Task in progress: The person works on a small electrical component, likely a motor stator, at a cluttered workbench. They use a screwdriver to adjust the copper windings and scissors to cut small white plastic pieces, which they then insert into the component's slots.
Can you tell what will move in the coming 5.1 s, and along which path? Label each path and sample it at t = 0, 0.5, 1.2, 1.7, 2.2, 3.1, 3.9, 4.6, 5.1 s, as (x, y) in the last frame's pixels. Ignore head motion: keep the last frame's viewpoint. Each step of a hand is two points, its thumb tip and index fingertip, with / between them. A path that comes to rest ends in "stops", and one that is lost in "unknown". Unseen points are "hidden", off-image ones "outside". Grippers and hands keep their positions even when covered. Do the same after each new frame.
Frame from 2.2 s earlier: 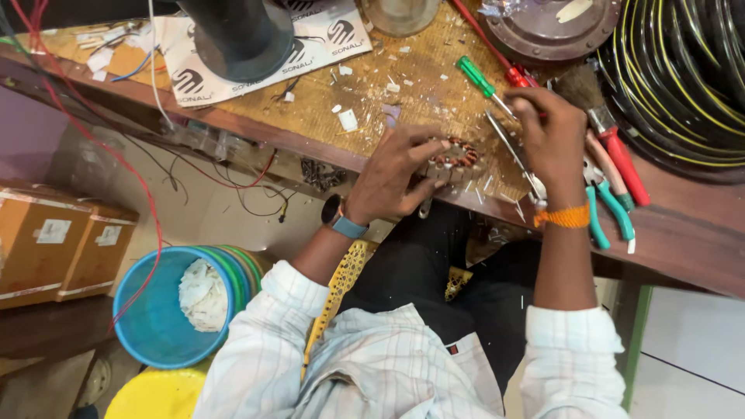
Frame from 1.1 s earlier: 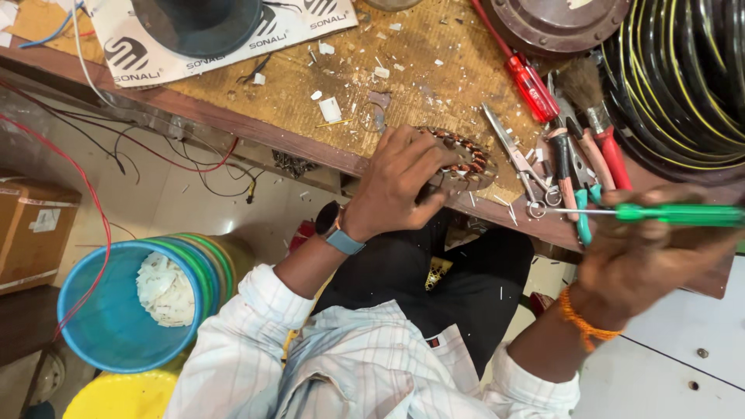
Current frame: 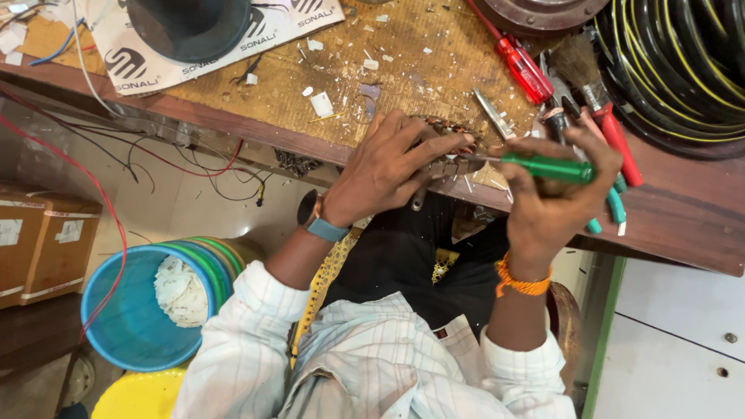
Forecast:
green-handled screwdriver: (524, 164) (555, 147) (532, 130) (529, 110) (507, 129) (586, 125) (523, 158) (504, 97) (489, 89)
copper-wound motor stator with shaft: (442, 147) (456, 125) (449, 112) (440, 105) (429, 110) (468, 117) (451, 121) (445, 112) (440, 113)
left hand: (432, 172)/(465, 136) (452, 142)/(464, 103) (449, 131)/(452, 91) (442, 119)/(436, 90) (431, 123)/(426, 100) (447, 124)/(470, 92) (428, 124)/(459, 100) (428, 118)/(457, 102) (433, 129)/(442, 83)
right hand: (510, 164)/(573, 146) (544, 136)/(605, 123) (543, 124)/(562, 111) (527, 105)/(550, 77) (481, 134)/(531, 91) (570, 122)/(678, 90) (500, 149)/(549, 147) (497, 98)/(513, 64) (459, 126)/(462, 76)

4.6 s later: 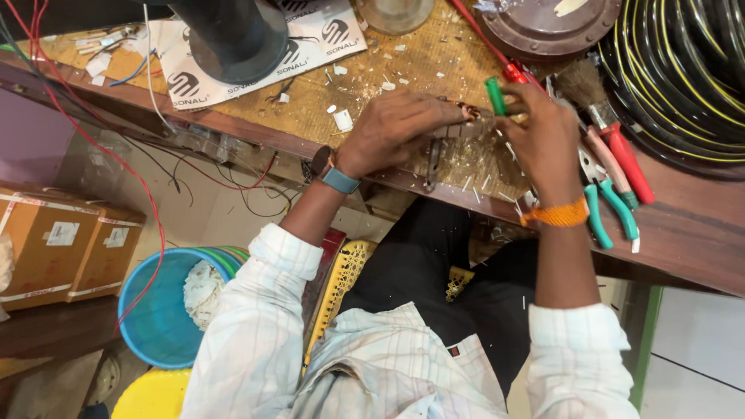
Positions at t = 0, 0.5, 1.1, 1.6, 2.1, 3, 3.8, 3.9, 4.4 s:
green-handled screwdriver: (503, 111) (482, 99) stops
steel scissors: (513, 155) (513, 155) (513, 155) (513, 155) (513, 155) (513, 155) (528, 167) (532, 177) (562, 265)
small white plastic piece: (343, 120) (343, 120) (343, 120) (343, 120) (330, 121) hidden (326, 157) (344, 163) (388, 159)
left hand: (435, 131)/(459, 115) (437, 139)/(445, 98) (432, 131)/(432, 99) (443, 132)/(439, 97) (328, 122)/(322, 105) (330, 179)/(315, 131) (328, 159)/(327, 155) (347, 161)/(346, 155) (392, 166)/(389, 144)
right hand: (500, 114)/(514, 83) (460, 136)/(463, 92) (451, 135)/(447, 89) (461, 139)/(453, 90) (461, 125)/(485, 84) (506, 135)/(508, 108) (543, 205)/(559, 184) (546, 219)/(561, 196) (538, 271)/(558, 239)

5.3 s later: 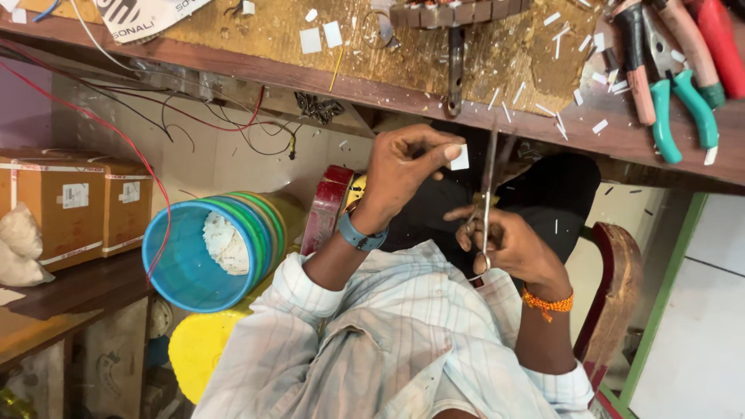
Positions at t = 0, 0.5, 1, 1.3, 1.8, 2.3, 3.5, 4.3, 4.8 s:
steel scissors: (488, 204) (481, 209) (456, 216) (466, 208) (475, 205) (475, 202) (525, 155) (546, 211) (575, 236)
left hand: (454, 148)/(457, 147) (454, 158)/(451, 161) (449, 158)/(446, 161) (453, 161)/(451, 163) (459, 159)/(456, 162) (455, 155)/(451, 161) (468, 211)/(508, 162) (477, 208)/(477, 207) (479, 208)/(490, 192)
right hand: (463, 268)/(444, 222) (463, 274)/(443, 225) (452, 287)/(424, 231) (460, 278)/(434, 228) (481, 274)/(454, 228) (485, 260)/(471, 238) (466, 206)/(470, 188) (476, 211)/(491, 200) (484, 206)/(505, 206)

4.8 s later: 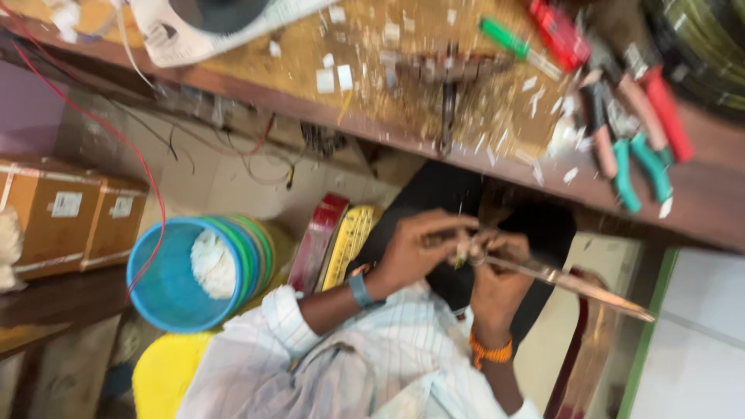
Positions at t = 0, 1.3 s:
steel scissors: (547, 275) (447, 252)
left hand: (462, 246)/(472, 232) (437, 202)/(436, 207)
right hand: (467, 245)/(486, 246) (439, 319)/(426, 282)

